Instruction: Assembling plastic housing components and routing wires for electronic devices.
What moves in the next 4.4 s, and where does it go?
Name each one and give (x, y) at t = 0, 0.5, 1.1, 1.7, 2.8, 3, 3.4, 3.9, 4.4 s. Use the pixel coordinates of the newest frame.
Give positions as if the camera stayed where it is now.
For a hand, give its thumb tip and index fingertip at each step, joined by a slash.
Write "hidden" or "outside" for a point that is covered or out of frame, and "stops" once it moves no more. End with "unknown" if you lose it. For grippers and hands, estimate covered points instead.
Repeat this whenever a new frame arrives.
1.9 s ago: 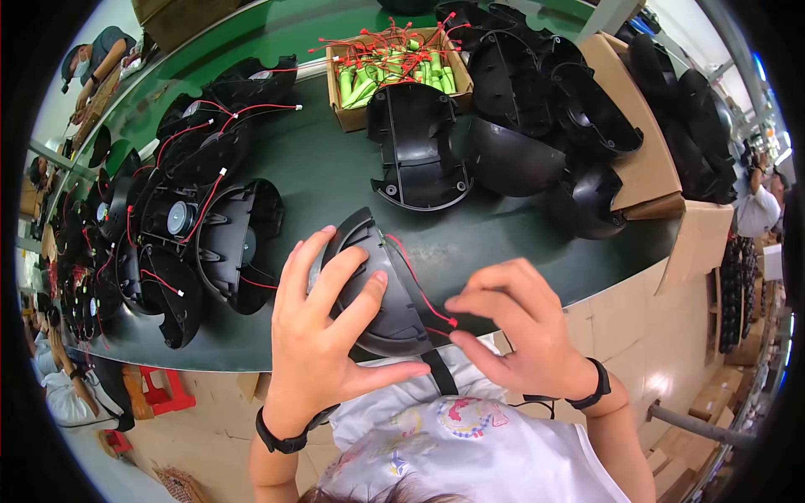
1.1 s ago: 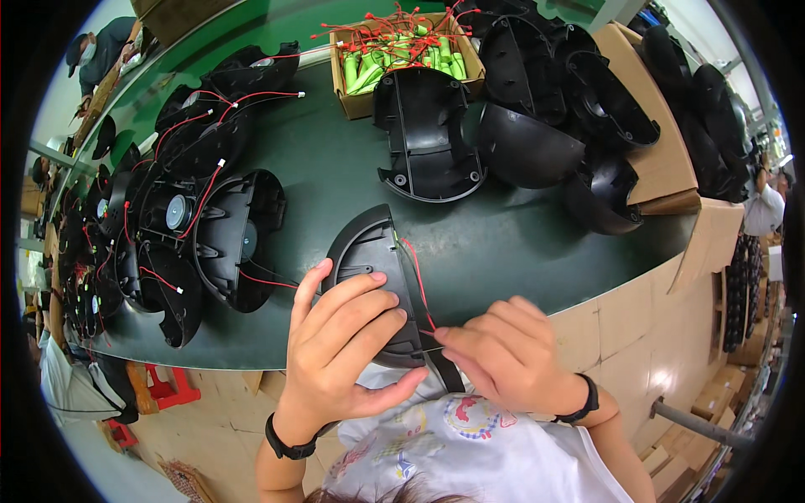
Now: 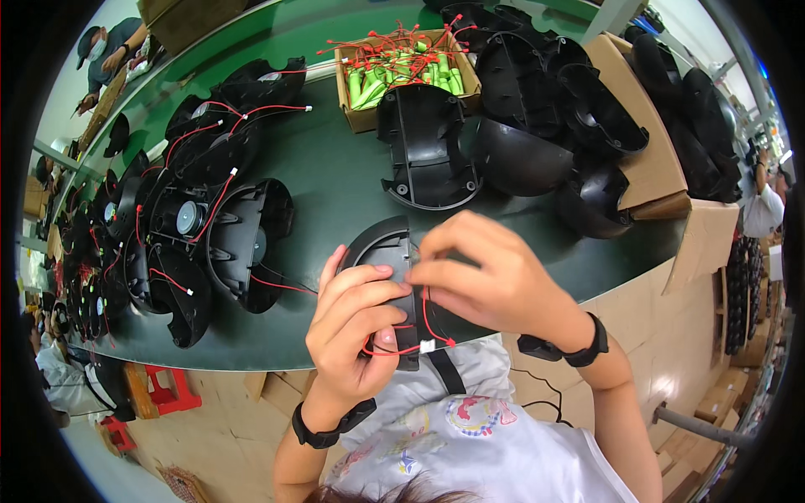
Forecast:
black housing half with speaker and red wires: (384, 289) (390, 289) (385, 312) (388, 314) (339, 318) (348, 316) (366, 312) (378, 327) (214, 379)
empty black housing shell: (428, 147) (428, 147) (428, 147) (428, 147) (408, 314) (416, 310) (434, 317) (442, 321) (499, 305)
left hand: (396, 322)/(400, 319) (398, 338)/(406, 325) (400, 340)/(407, 298) (380, 338)/(401, 295) (329, 337)/(350, 296) (337, 337)/(356, 293) (361, 333)/(379, 290) (370, 357)/(382, 314) (217, 438)/(183, 367)
right hand: (445, 283)/(427, 267) (435, 332)/(426, 314) (425, 297)/(404, 257) (430, 298)/(408, 259) (395, 271)/(389, 248) (403, 263)/(367, 234) (421, 263)/(381, 228) (453, 316)/(417, 240) (544, 284)/(497, 208)

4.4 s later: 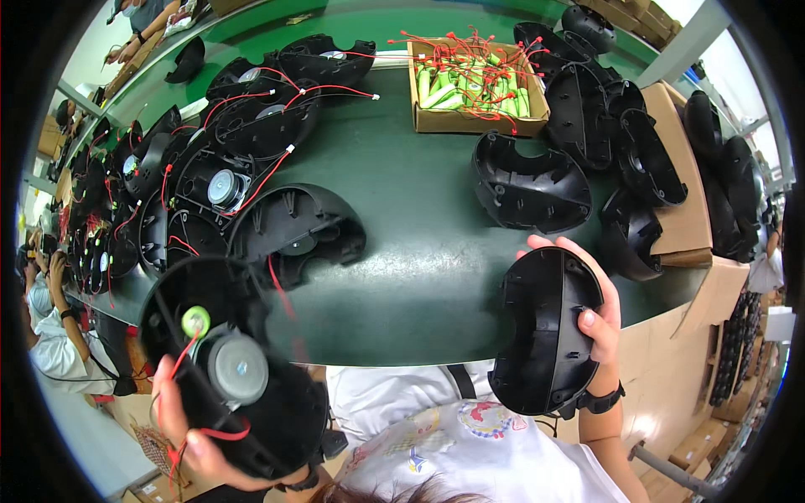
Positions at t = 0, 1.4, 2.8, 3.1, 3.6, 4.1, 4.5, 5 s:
black housing half with speaker and red wires: (233, 367) (417, 324) outside (409, 23) (487, 6) stops
empty black housing shell: (547, 329) (491, 330) outside (434, 28) (513, 9) stops
empty black housing shell: (186, 60) (186, 60) (186, 60) (186, 60) (186, 60) outside (608, 23) (619, 97)
black housing half with speaker and red wires: (297, 234) (316, 193) stops
left hand: (238, 438)/(203, 353) (428, 338)/(447, 302) (322, 352)/(311, 328) (320, 340)/(317, 331) (329, 346)/(321, 340) (309, 332)/(310, 327) (304, 325)/(307, 318) (317, 317)/(318, 316)
right hand: (595, 317)/(554, 235) (521, 296)/(467, 244) outside (384, 13)/outside (249, 27)/(242, 13) (244, 0)/outside (643, 94)/(646, 92) (635, 198)/(645, 182)

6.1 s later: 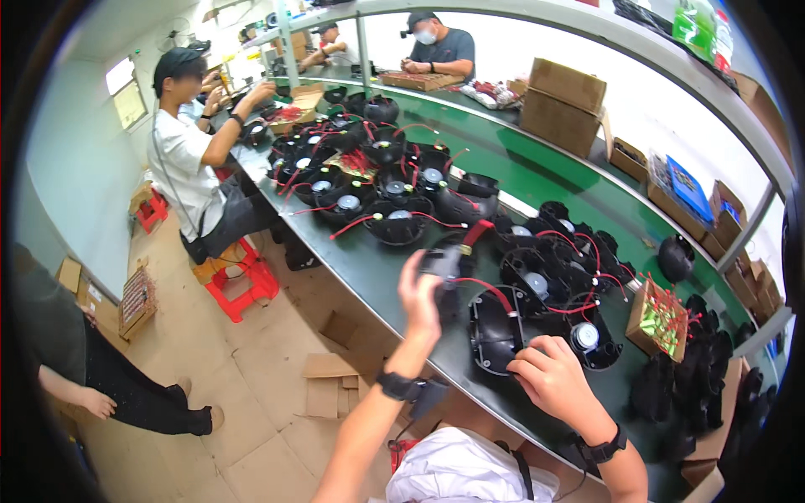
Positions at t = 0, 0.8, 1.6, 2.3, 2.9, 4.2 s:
black housing half with speaker and red wires: (445, 268) (562, 406) (598, 413) (604, 411) (616, 418) (608, 403)
empty black housing shell: (496, 331) (488, 301) stops
left hand: (431, 277)/(423, 253) (553, 449)/(525, 378) (566, 460)/(586, 430) (585, 438)/(594, 424) (577, 442)/(593, 434) (567, 408)/(583, 389)
right hand: (520, 375)/(515, 366) (558, 450)/(545, 439) (598, 460)/(602, 448) (617, 438)/(635, 421) (609, 438)/(621, 431) (640, 416)/(655, 410)

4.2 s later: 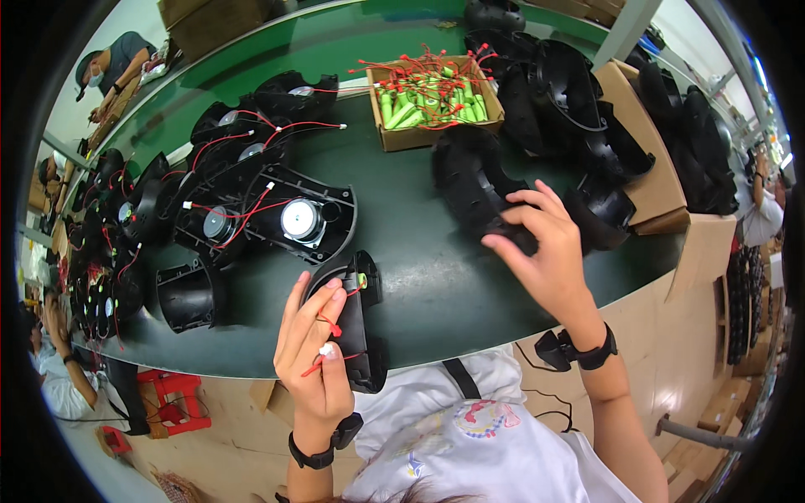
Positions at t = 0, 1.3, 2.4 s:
empty black housing shell: (482, 189) (453, 320) (432, 279)
black housing half with speaker and red wires: (350, 321) (389, 322) (429, 315)
left hand: (333, 338)/(343, 292) (392, 341)/(405, 292) (471, 344)/(363, 271)
right hand: (495, 236)/(511, 215) (432, 266)/(407, 240) (453, 245)/(422, 217)

